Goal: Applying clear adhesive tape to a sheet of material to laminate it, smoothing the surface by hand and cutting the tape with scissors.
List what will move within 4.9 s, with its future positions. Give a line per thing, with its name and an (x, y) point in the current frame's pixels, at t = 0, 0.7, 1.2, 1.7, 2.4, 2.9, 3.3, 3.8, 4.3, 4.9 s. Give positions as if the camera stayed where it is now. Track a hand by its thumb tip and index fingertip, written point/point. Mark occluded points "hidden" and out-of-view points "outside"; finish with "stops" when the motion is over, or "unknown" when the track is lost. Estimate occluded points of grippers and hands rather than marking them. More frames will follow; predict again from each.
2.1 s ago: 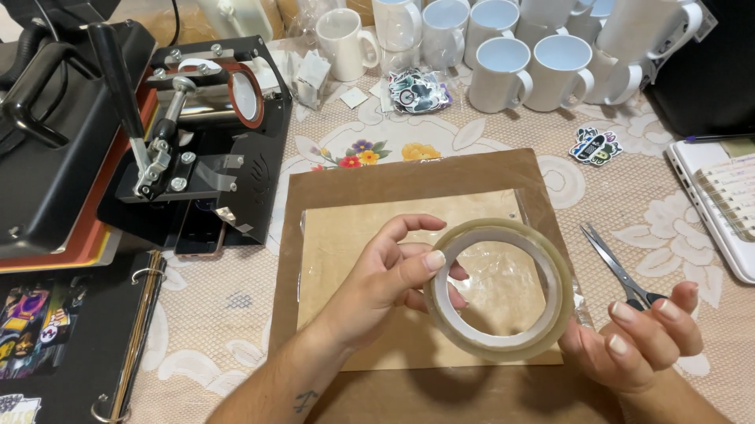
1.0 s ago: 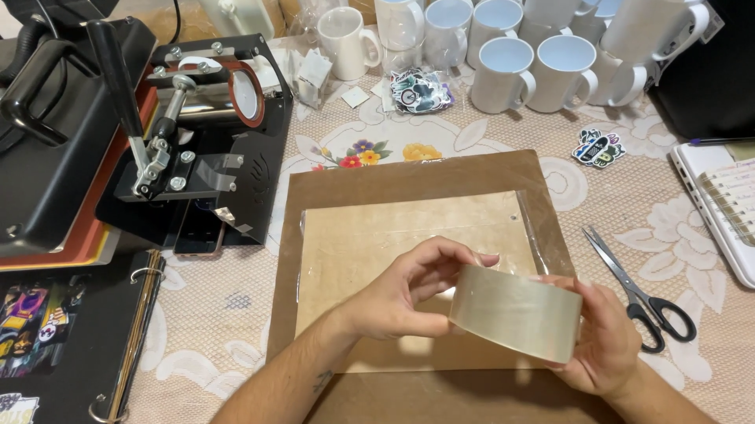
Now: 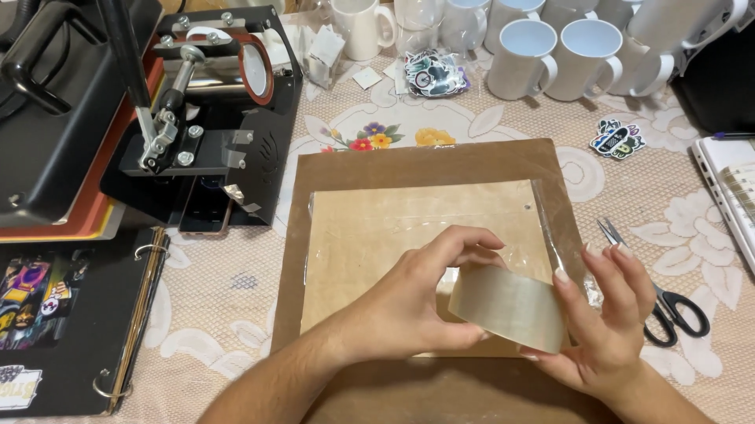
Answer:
roll of clear packing tape: (507, 306) (491, 297) (523, 325) (521, 327) (527, 325) (523, 323) (512, 323) (510, 329) (503, 326) (510, 367)
left hand: (477, 329)/(498, 248) (479, 329)/(498, 243) (494, 367)/(525, 277) (500, 307)/(509, 295) (486, 284)/(491, 288) (496, 290)/(490, 254) (484, 299)/(497, 296) (480, 309)/(484, 299) (457, 284)/(462, 278) (348, 310)/(356, 315)
right hand: (530, 357)/(559, 279) (533, 352)/(535, 359) (548, 368)/(569, 290) (542, 361)/(557, 294) (570, 323)/(538, 271) (557, 314)/(526, 268) (539, 319)/(517, 271) (532, 329)/(512, 278) (545, 328)/(512, 262) (547, 406)/(530, 351)

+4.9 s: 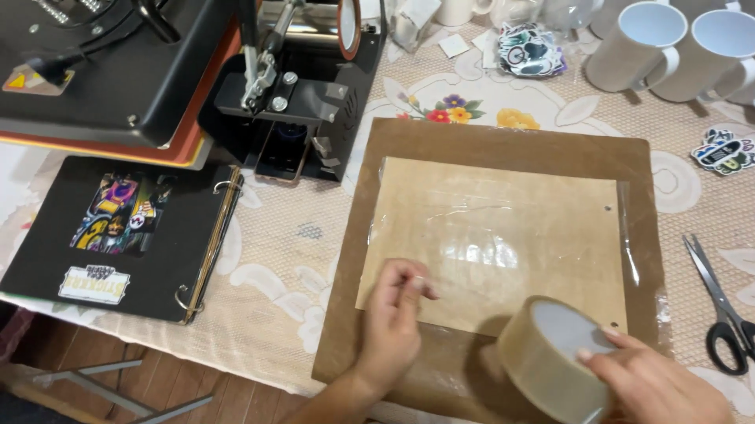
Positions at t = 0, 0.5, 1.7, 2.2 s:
roll of clear packing tape: (559, 358) hidden (685, 294) (686, 301)
left hand: (419, 275)/(425, 281) (377, 265)/(395, 264) (572, 304)/(576, 308) (562, 299)/(587, 303)

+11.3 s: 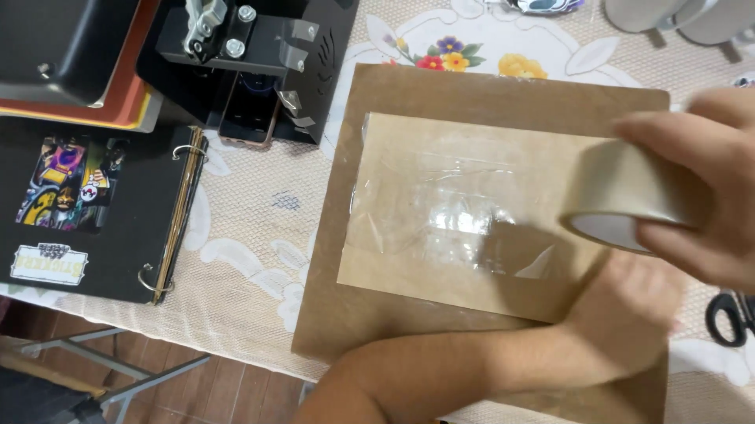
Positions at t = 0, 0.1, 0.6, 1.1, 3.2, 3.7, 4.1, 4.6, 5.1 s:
roll of clear packing tape: (635, 198) (580, 184) (482, 174) (465, 166) hidden (684, 290) (671, 271) (667, 270) (689, 273)
left hand: (682, 316)/(663, 290) (669, 321)/(642, 242) (669, 318)/(648, 234) (668, 318)/(644, 240) (512, 308)/(518, 216) (493, 303)/(527, 253) (492, 305)/(526, 258) (553, 334)/(588, 268) (566, 347)/(601, 274)
right hand: (640, 231)/(615, 129) (584, 195)/(556, 108) (460, 162)/(470, 112) (429, 142)/(435, 96) unknown

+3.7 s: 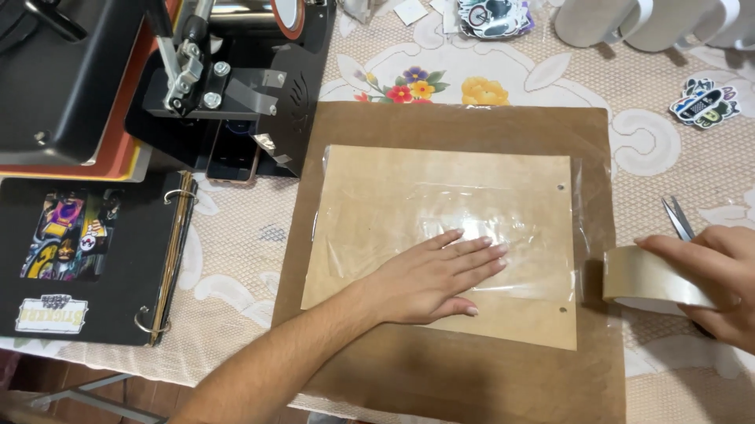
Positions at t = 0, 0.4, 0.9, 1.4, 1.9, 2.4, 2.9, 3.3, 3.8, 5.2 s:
roll of clear packing tape: (667, 280) (651, 263) (646, 263) (663, 263) (662, 261) (659, 235) (658, 228) (655, 223) (669, 229) (606, 252)
black-handled scissors: (690, 241) (690, 241) (690, 241) (690, 241) (698, 258) outside (666, 314) (714, 352) (631, 347) (630, 334)
left hand: (476, 311)/(504, 259) (476, 313)/(505, 264) (538, 336)/(565, 268) (551, 348)/(579, 272) (635, 264)/(653, 234) (620, 235)/(635, 232) (606, 234)/(643, 221) (600, 229)/(640, 214) (619, 230)/(652, 222) (542, 326)/(515, 250)
right hand: (683, 302)/(648, 238) (705, 277)/(637, 231) (691, 273)/(620, 234) (677, 298)/(694, 209) (710, 301)/(729, 267) (706, 411)/(733, 376) (627, 298)/(657, 310) (645, 350)/(674, 371) (589, 351)/(619, 376) (579, 220)/(582, 191)

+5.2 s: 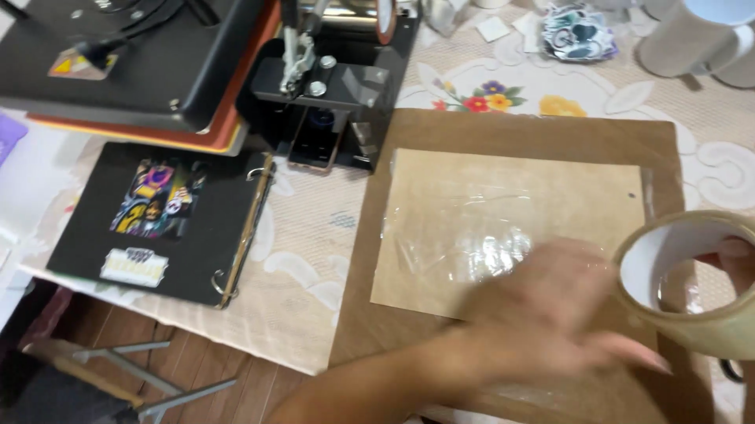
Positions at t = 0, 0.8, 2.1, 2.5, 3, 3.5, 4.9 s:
roll of clear packing tape: (694, 283) (527, 138) (517, 141) stops
left hand: (631, 343)/(595, 269) (382, 253)/(382, 259) (384, 279)/(381, 210) (404, 292)/(400, 217) (405, 295)/(401, 218) (405, 295)/(403, 222) (405, 294)/(414, 235)
right hand: (659, 250)/(663, 222) (553, 139)/(567, 144) (410, 246)/(412, 256) (424, 261)/(421, 264) (431, 259)/(432, 275) (435, 264)/(439, 286) (470, 280)/(478, 299)

